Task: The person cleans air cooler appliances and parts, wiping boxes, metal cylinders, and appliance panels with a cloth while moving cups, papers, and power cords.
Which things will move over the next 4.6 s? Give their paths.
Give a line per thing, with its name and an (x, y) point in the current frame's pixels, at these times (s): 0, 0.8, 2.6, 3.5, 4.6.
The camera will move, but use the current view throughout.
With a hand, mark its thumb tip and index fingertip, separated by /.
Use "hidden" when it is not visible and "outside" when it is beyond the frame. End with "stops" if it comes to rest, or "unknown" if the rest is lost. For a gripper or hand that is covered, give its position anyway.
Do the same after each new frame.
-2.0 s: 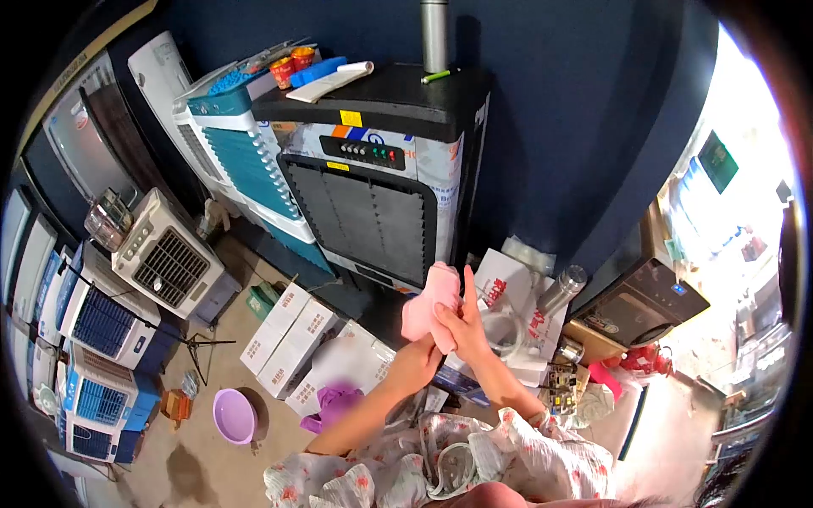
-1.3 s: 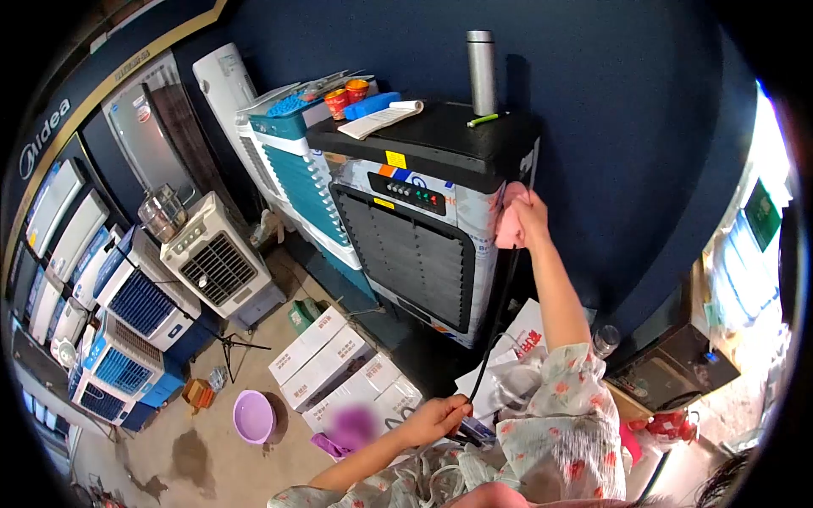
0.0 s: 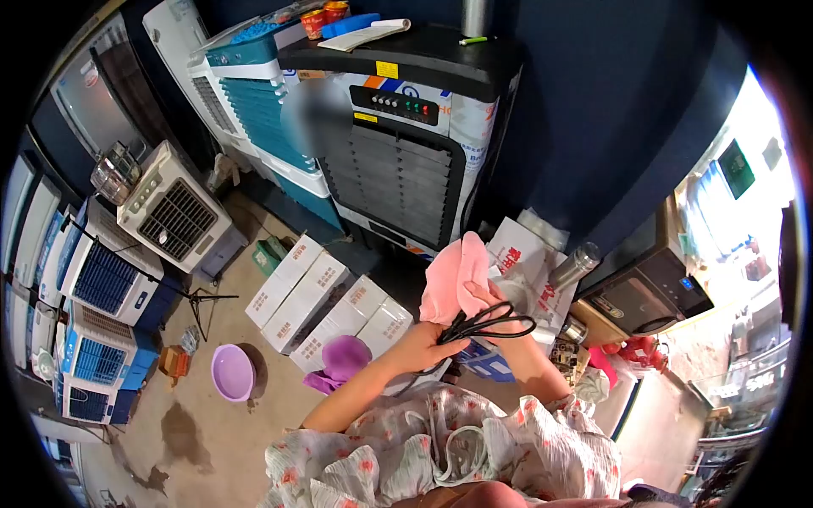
pink cloth: (455, 279) (484, 253) (448, 299) (476, 309) (477, 334)
black power cord: (480, 326) (461, 279) (450, 231) (478, 259) (455, 242)
left hand: (465, 343)/(452, 347) (460, 310)/(445, 298) (459, 229)/(454, 218) (471, 226)/(467, 232) (434, 209)/(441, 214)
right hand: (476, 281)/(469, 284) (481, 243)/(491, 231) (465, 270)/(452, 261) (464, 293)/(472, 271) (475, 342)/(487, 308)

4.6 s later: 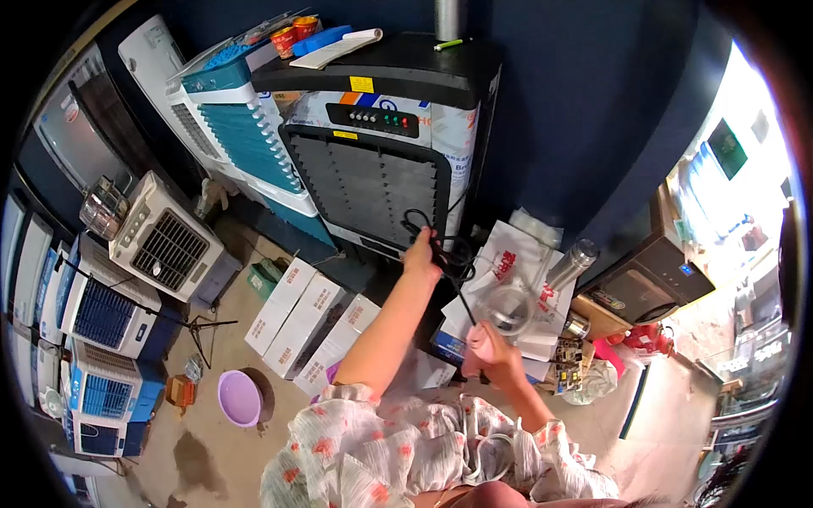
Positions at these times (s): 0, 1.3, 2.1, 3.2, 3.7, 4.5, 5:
pink cloth: (478, 348) (443, 336) (270, 443) (163, 306) (171, 249) (198, 172) (193, 151)
left hand: (423, 225)/(430, 229) (425, 324)/(429, 325) (240, 448)/(249, 442) (138, 297)/(146, 291) (167, 249)/(172, 245) (191, 175)/(197, 170) (186, 151)/(201, 145)
right hand: (476, 357)/(485, 322) (440, 335)/(435, 321) (278, 431)/(283, 424) (187, 298)/(186, 303) (172, 241)/(174, 242) (193, 172)/(203, 170) (214, 77)/(221, 75)

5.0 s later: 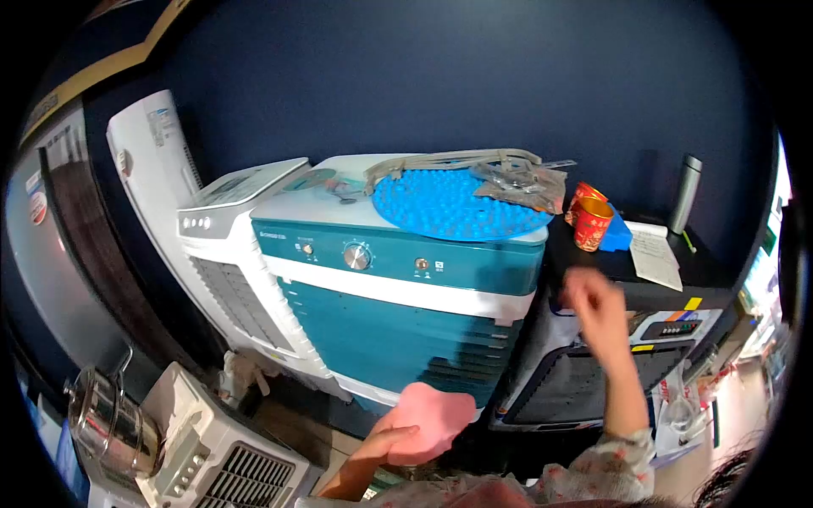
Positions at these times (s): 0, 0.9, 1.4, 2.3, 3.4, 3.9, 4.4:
pink cloth: (428, 422) (394, 431) (387, 409) (553, 402) (542, 417) (529, 409) (372, 397)
clear plastic bag of parts: (521, 184) (504, 190) stops
grey metal tube frame: (445, 159) (445, 159) (445, 159) (433, 159) (457, 121) (362, 56) (228, 359)
left hand: (419, 426)/(426, 402) (377, 431)/(388, 409) (366, 417)/(377, 390) (380, 165)/(369, 151) (437, 139)/(442, 130) (366, 71)/(360, 67) (253, 376)/(240, 358)
right hand: (571, 287)/(568, 280) (520, 182)/(534, 184) (511, 237)/(512, 236) (553, 409)/(557, 390) (544, 422)/(545, 409) (534, 414)/(524, 397) (377, 409)/(372, 385)

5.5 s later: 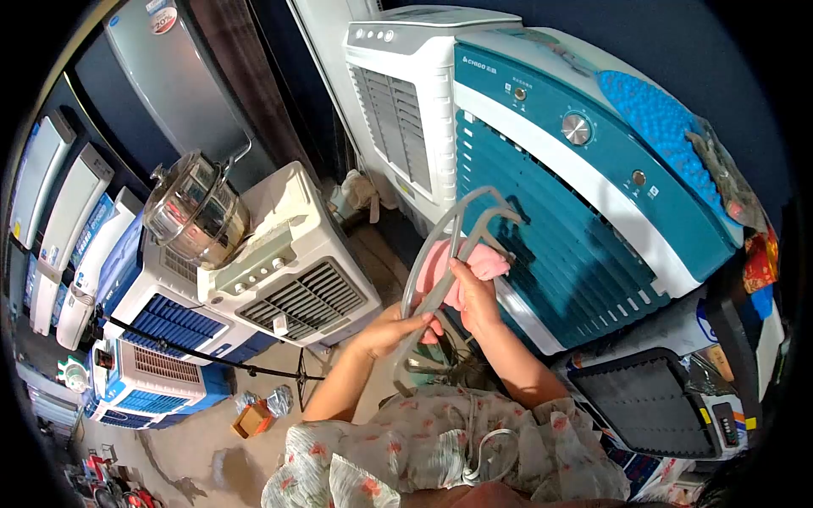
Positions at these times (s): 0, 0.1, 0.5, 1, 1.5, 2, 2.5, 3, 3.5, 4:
pink cloth: (457, 268) (459, 265) (455, 284) (425, 267) (467, 271) (459, 217) (495, 192) (500, 172) (471, 200) (446, 203)
grey metal tube frame: (429, 279) (430, 273) (423, 248) (424, 216) (391, 235) (407, 243) (396, 247) (381, 238) (370, 235) (367, 237)
left hand: (430, 311)/(435, 307) (430, 304)/(437, 303) (426, 285)/(432, 281) (423, 291)/(429, 293) (385, 280)/(406, 271) (414, 301)/(417, 279) (388, 308)/(408, 297) (372, 304)/(398, 287) (366, 297)/(393, 276) (366, 295)/(389, 276)
right hand: (455, 260)/(453, 250) (458, 258)/(454, 249) (439, 311)/(451, 275) (434, 295)/(435, 259) (481, 263)/(467, 254) (455, 254)/(471, 196) (494, 223)/(479, 192) (488, 210)/(471, 179) (453, 244)/(444, 213) (459, 239)/(448, 207)

